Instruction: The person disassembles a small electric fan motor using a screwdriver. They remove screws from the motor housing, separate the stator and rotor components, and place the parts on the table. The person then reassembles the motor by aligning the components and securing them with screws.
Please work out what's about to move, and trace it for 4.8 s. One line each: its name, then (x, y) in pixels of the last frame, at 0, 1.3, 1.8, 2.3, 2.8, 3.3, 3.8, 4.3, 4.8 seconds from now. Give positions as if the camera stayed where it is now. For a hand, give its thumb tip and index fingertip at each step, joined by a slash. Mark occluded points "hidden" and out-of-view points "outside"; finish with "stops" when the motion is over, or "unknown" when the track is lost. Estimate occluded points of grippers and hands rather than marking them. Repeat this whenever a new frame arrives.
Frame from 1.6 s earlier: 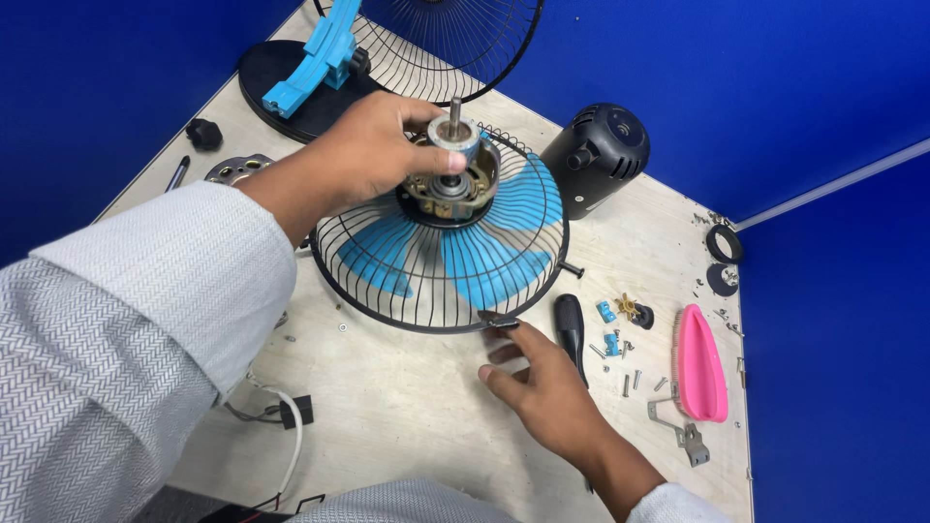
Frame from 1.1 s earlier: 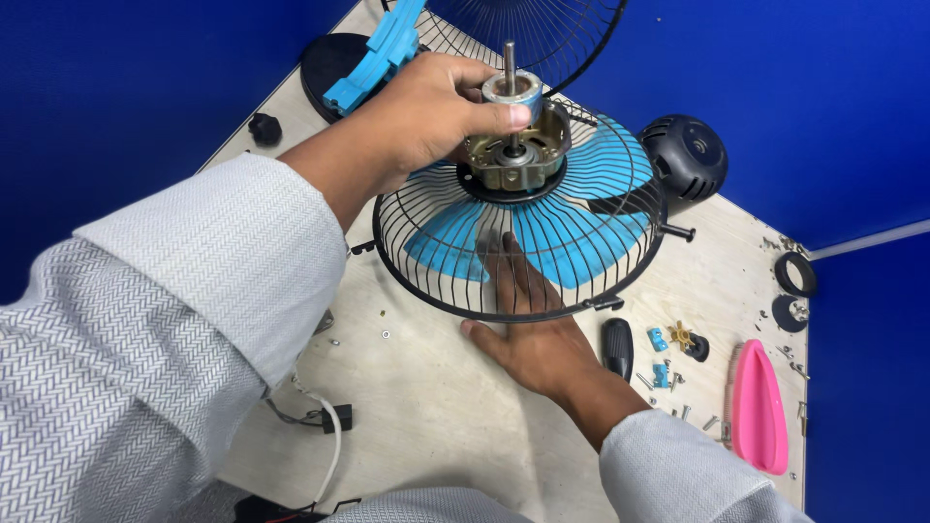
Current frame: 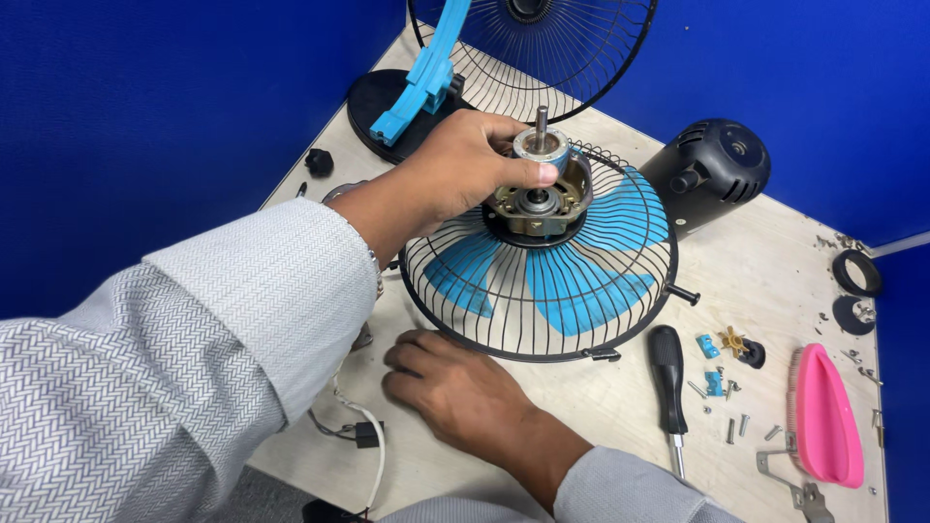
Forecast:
fan guard with blue blades and rotor: (538, 247) (500, 268) (505, 261) (516, 261) stops
black-handled screwdriver: (670, 400) (722, 425) (745, 408) (675, 363) (733, 407) (680, 364) (676, 353) stops
left hand: (550, 178)/(547, 157) (562, 247)/(541, 204) (563, 245)/(541, 197) (533, 276)/(522, 197) (518, 285)/(512, 212) (512, 295)/(509, 211) (511, 305)/(512, 205) stops
right hand: (414, 396)/(397, 384) (734, 384)/(745, 371) (728, 406)/(792, 384) (671, 381)/(680, 375) (716, 392)/(741, 386) (668, 351)/(687, 352) (684, 377)/(708, 352) (789, 490)/(821, 475) (826, 435)/(846, 455)

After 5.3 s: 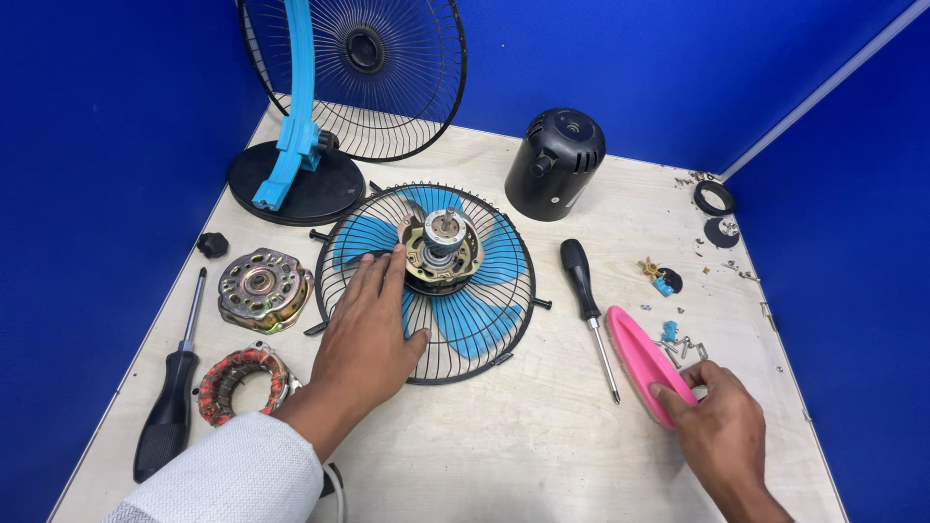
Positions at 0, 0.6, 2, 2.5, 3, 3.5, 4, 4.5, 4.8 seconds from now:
pink scrub brush: (647, 366) (672, 303) (673, 331) (673, 327) (702, 321) stops
black plastic motor housing: (555, 163) (555, 163) (555, 163) (555, 163) (555, 163) (521, 156) (511, 146) stops
left hand: (425, 336)/(397, 242) (423, 335)/(395, 242) (425, 333)/(398, 242) (421, 334)/(395, 241) (424, 387)/(384, 313) (413, 440)/(362, 375) (406, 356)/(366, 300) (352, 258)/(332, 213) (344, 252)/(344, 208)
right hand: (655, 386)/(683, 389) (670, 324)/(691, 336) (678, 348)/(702, 356) (665, 366)/(699, 332) (595, 275)/(619, 227) (537, 216)/(545, 195) (551, 307)/(556, 272) (536, 357)/(550, 299) (537, 364)/(552, 304)

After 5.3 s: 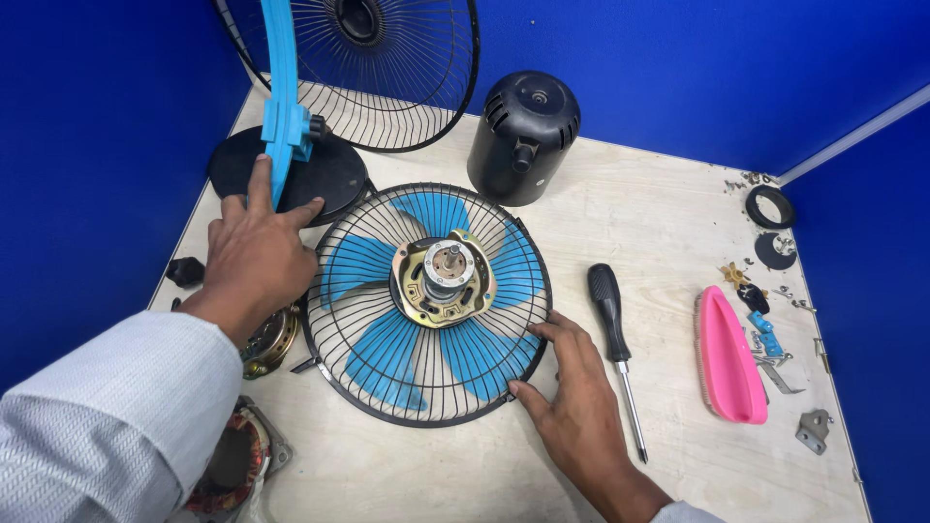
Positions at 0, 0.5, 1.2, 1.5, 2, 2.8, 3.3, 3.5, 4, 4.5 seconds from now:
copper-wound stator with wires: (237, 458) (237, 458) (237, 458) (196, 456) (173, 470) (153, 493) (168, 491) (170, 470) stops
left hand: (296, 260)/(318, 209) (197, 314)/(184, 256) (261, 438)/(243, 349) (260, 440)/(241, 353) (261, 438)/(232, 356) (268, 434)/(236, 356) (285, 430)/(248, 353) (306, 416)/(255, 358) (322, 387)/(260, 317) (449, 361)/(451, 229)
right hand: (511, 387)/(534, 324) (501, 383)/(521, 311) (506, 389)/(523, 308) (509, 394)/(524, 310) (511, 403)/(520, 323) (513, 406)/(522, 326) (510, 411)/(520, 335) (508, 414)/(519, 340) stops

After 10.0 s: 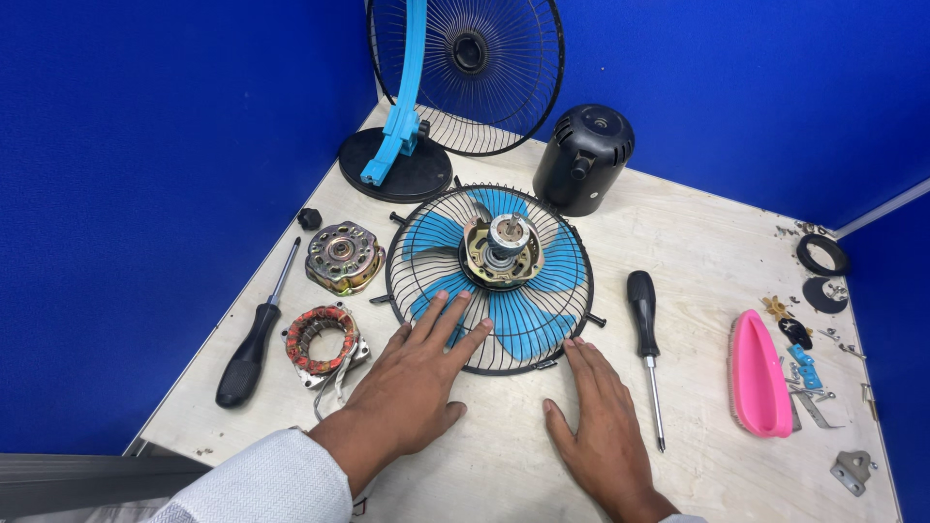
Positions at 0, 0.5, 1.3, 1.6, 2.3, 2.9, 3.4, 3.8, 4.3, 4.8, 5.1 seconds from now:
perforated metal motor end cover: (344, 256) (344, 256) (344, 256) (344, 256) (344, 256) (341, 256) (343, 254) (339, 258) (343, 255) (367, 228) (336, 245)
left hand: (461, 414)/(488, 324) (464, 410)/(489, 326) (485, 422)/(500, 325) (488, 419)/(498, 326) (344, 372)/(346, 302) (359, 287)/(338, 234) (353, 287)/(340, 240) (350, 289)/(339, 243) (358, 287)/(325, 224) (386, 262)/(342, 207) (359, 273)/(312, 221)
right hand: (549, 404)/(572, 338) (554, 395)/(585, 324) (538, 399)/(524, 310) (538, 401)/(524, 311) (523, 396)/(513, 306) (521, 384)/(514, 307) (506, 355)/(516, 290) (506, 347)/(520, 285) (506, 355)/(520, 284) (514, 364)/(518, 283) (517, 363)/(518, 281)

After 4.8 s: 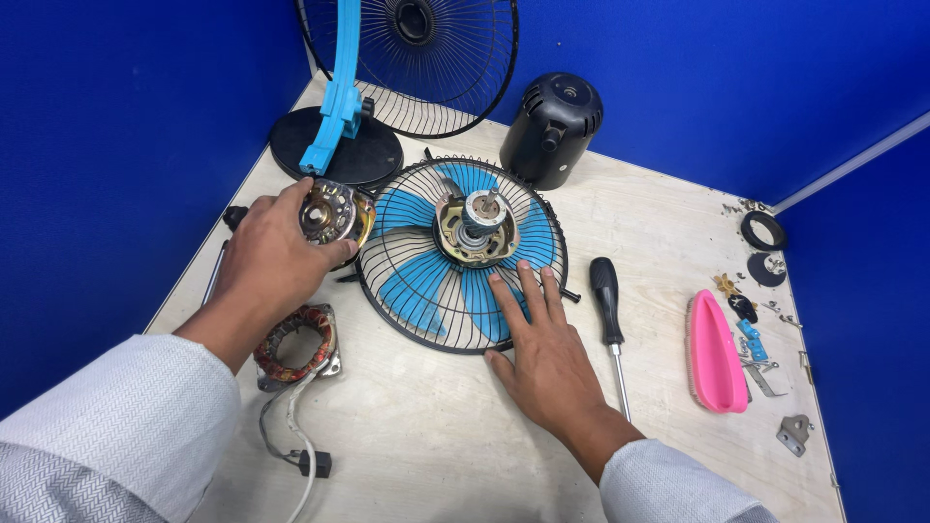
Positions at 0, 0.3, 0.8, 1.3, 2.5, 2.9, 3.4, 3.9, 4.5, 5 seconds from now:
fan guard with blue blades and rotor: (461, 254) (461, 254) (461, 254) (460, 251) (514, 226) (498, 167) (492, 168) (513, 170) (466, 259) (477, 227)
perforated metal motor end cover: (334, 215) (297, 233) (293, 237) (286, 231) stops
left hand: (355, 253)/(302, 191) (322, 265)/(265, 207) (322, 244)/(269, 189) (500, 242)/(486, 180) (461, 140)/(456, 117) (400, 121)/(409, 136) (395, 131)/(399, 149) (420, 94)/(422, 93) (498, 221)/(496, 174) (489, 156)/(479, 123)
right hand: (491, 358)/(495, 274) (494, 357)/(495, 272) (493, 356)/(494, 271) (496, 358)/(494, 270) (599, 287)/(552, 287) (567, 274)/(520, 280) (554, 284)/(514, 288) (564, 292)/(516, 303) (615, 321)/(570, 335) (559, 351)/(548, 343)

